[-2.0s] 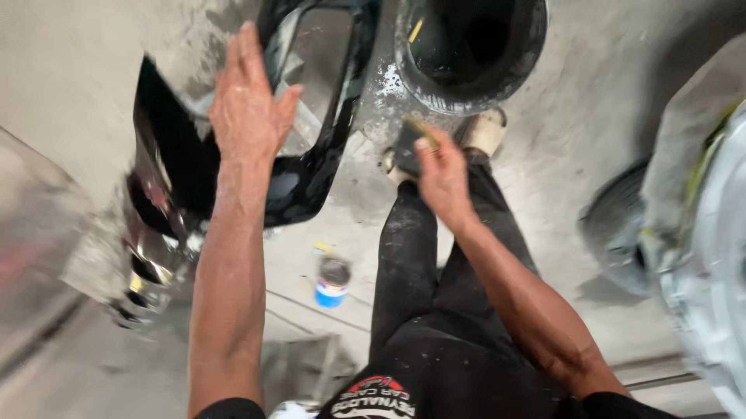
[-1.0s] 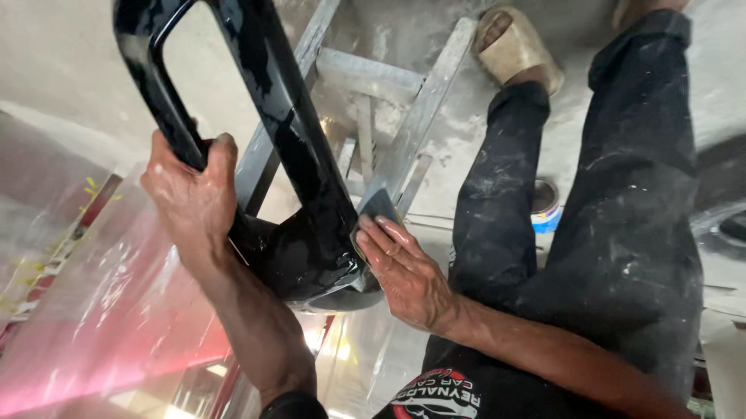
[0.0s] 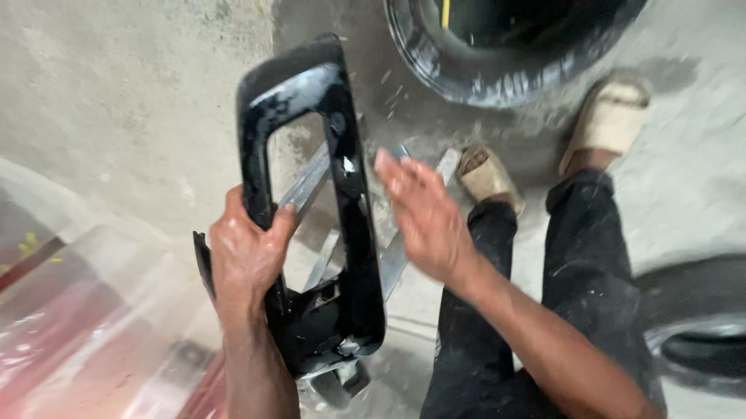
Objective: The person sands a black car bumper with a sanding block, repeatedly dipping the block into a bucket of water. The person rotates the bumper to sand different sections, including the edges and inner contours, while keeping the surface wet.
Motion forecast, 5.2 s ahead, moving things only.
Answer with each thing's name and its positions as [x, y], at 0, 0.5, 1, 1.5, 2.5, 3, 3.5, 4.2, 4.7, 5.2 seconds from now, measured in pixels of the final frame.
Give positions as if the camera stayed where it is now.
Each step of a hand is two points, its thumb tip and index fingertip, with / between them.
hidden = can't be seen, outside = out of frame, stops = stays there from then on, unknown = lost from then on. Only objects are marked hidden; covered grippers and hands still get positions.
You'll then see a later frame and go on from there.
glossy black car bumper: [326, 326] [326, 323] [300, 320] [284, 296] [334, 189] [334, 175] [331, 174] [328, 174] [311, 131] [306, 128]
grey and yellow sanding block: [399, 161] [388, 139] [394, 44] [361, 39] outside outside outside outside outside [464, 42]
left hand: [288, 208]/[253, 193] [291, 200]/[263, 172] [304, 185]/[242, 143] [301, 182]/[253, 134] [328, 231]/[279, 185] [331, 230]/[284, 185] [328, 232]/[283, 184] [325, 234]/[279, 186] [312, 187]/[257, 144] [311, 185]/[255, 141]
right hand: [399, 213]/[380, 175] [405, 185]/[360, 127] [404, 91]/[361, 53] [393, 66]/[342, 36] unknown

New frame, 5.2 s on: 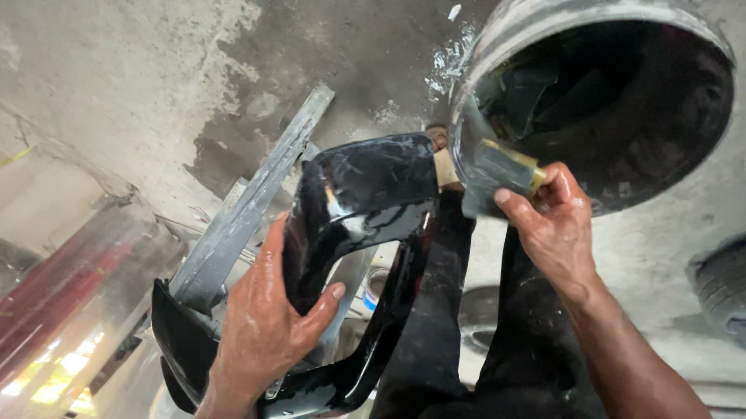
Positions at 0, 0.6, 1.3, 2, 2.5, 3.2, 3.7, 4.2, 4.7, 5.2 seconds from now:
glossy black car bumper: [344, 221] [330, 216] [329, 224] [340, 232] [315, 238] [277, 340] [303, 249] [320, 241] [281, 338] [270, 351]
grey and yellow sanding block: [501, 180] [410, 261] [415, 187] [427, 186] [400, 217] [346, 237] [380, 230] [425, 209] [386, 191] [371, 198]
left hand: [338, 288]/[280, 213] [309, 265]/[273, 199] [317, 264]/[284, 202] [347, 264]/[292, 181] [342, 270]/[317, 195] [341, 264]/[313, 194] [343, 273]/[318, 198] [340, 269]/[317, 181] [334, 258]/[304, 180] [343, 264]/[314, 183]
right hand: [501, 194]/[518, 186] [409, 285]/[419, 241] [439, 223]/[422, 160] [454, 216]/[434, 167] [423, 252]/[393, 199] [391, 283]/[353, 240] [404, 269]/[370, 248] [452, 236]/[407, 195] [415, 262]/[348, 224] [371, 261]/[294, 204]

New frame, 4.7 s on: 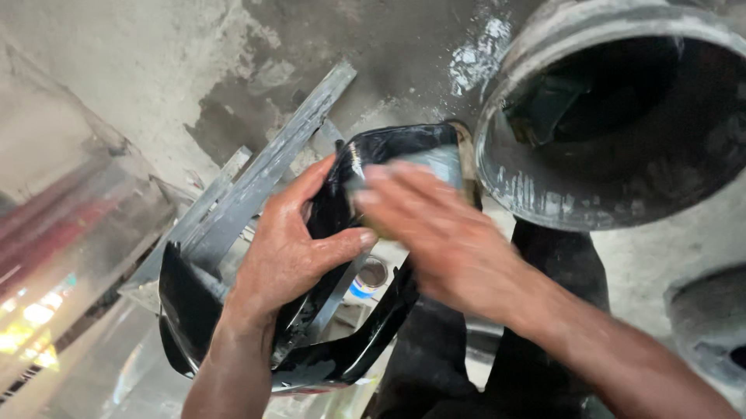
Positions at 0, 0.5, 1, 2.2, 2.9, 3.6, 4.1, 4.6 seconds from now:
glossy black car bumper: [303, 308] [291, 319] [303, 309] [318, 293] [331, 284] [349, 214] [325, 299] [330, 312]
grey and yellow sanding block: [422, 177] [416, 181] [416, 190] [457, 227] [465, 184] [456, 182] [450, 223] [431, 197]
left hand: [365, 237]/[342, 154] [374, 243]/[351, 159] [373, 246]/[351, 165] [430, 264]/[445, 249] [440, 256]/[447, 242] [378, 247]/[385, 226] [448, 248]/[455, 242] [496, 225]/[506, 207]
right hand: [438, 252]/[382, 204] [403, 243]/[341, 176] [444, 215]/[407, 163] [491, 275]/[462, 231] [494, 236]/[460, 176] [440, 248]/[440, 192] [473, 251]/[435, 188] [450, 240]/[414, 190]

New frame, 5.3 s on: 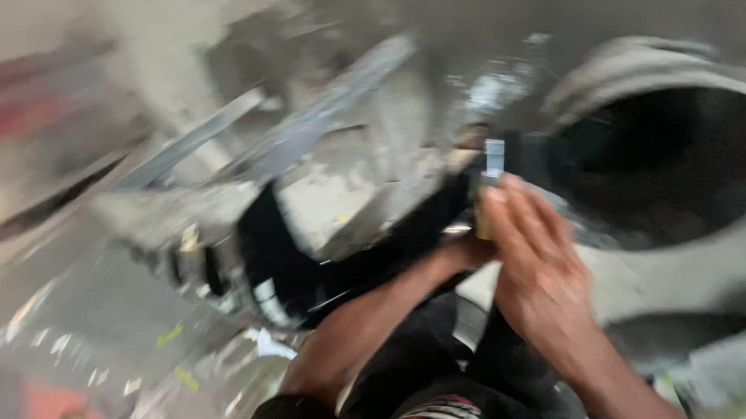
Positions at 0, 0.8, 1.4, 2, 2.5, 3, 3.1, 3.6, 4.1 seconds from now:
glossy black car bumper: [338, 277] [338, 280] [338, 277] [378, 252] [362, 259] [326, 272] [326, 270] [364, 249] [379, 245]
grey and yellow sanding block: [490, 209] [510, 189] [524, 178] [565, 164] [545, 175] [516, 177] [509, 185] [539, 231] [559, 197]
left hand: [506, 204]/[530, 192] [512, 186]/[506, 157] [495, 226]/[512, 207] [489, 236]/[499, 218] [485, 241]/[491, 232] [460, 243]/[480, 232] [463, 245]/[482, 233] [474, 241]/[483, 229] [476, 234]/[466, 227]
right hand: [517, 229]/[496, 171] [476, 244]/[465, 185] [533, 221]/[522, 167] [562, 219]/[568, 161] [554, 213]/[548, 176] [508, 223]/[504, 182] [500, 242]/[489, 202] [544, 238]/[555, 198] [550, 234]/[568, 187]

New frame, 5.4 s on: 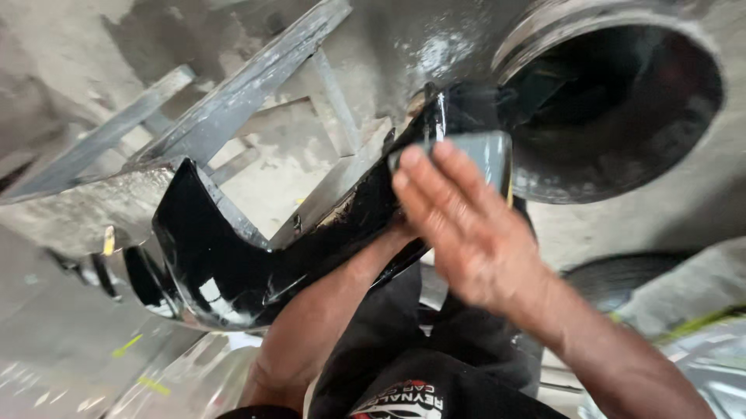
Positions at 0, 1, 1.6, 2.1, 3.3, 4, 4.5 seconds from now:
glossy black car bumper: [274, 274] [269, 268] [262, 274] [253, 276] [261, 275] [271, 274] [285, 272]
grey and yellow sanding block: [466, 163] [430, 167] [478, 113] [485, 125] [489, 136] [517, 132] [512, 114]
left hand: [438, 161]/[456, 147] [465, 142]/[491, 126] [444, 152]/[468, 138] [464, 194]/[479, 187] [435, 203]/[460, 190] [452, 203]/[458, 194] [454, 196]/[459, 188]
right hand: [451, 237]/[418, 193] [458, 193]/[437, 143] [493, 164]/[471, 106] [500, 160]/[486, 112] [501, 175]/[499, 127] [522, 161]/[525, 110] [523, 154]/[525, 104]

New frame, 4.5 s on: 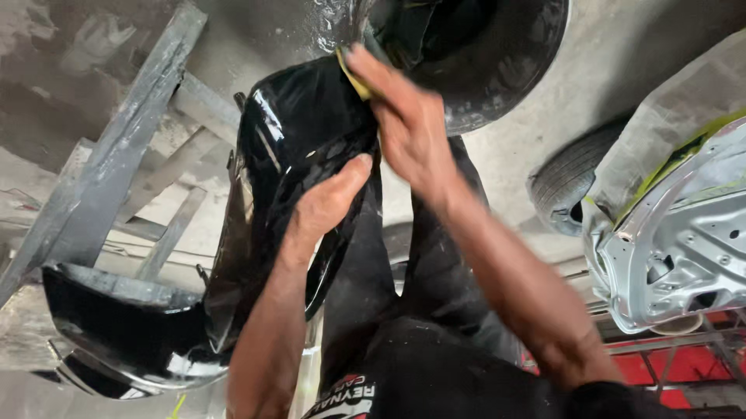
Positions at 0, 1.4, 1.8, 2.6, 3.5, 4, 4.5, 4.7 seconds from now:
glossy black car bumper: [221, 308] [220, 305] [217, 309] [250, 248] [227, 242] [196, 268] [181, 332] [168, 323]
grey and yellow sanding block: [353, 72] [293, 228] [285, 143] [220, 168] [210, 191] [212, 194] [211, 311] [244, 225]
left hand: [357, 167]/[360, 157] [355, 147]/[348, 109] [358, 122]/[349, 83] [401, 84]/[397, 39] [383, 103]/[367, 53] [211, 324]/[219, 302] [172, 361]/[158, 322] [156, 382]/[145, 343]
right hand: [386, 106]/[357, 58] [304, 275]/[254, 238] [323, 171]/[273, 139] [221, 161]/[184, 152] [182, 176]/[198, 179] [172, 175]/[203, 181] [164, 313]/[204, 283] [190, 210]/[240, 203]

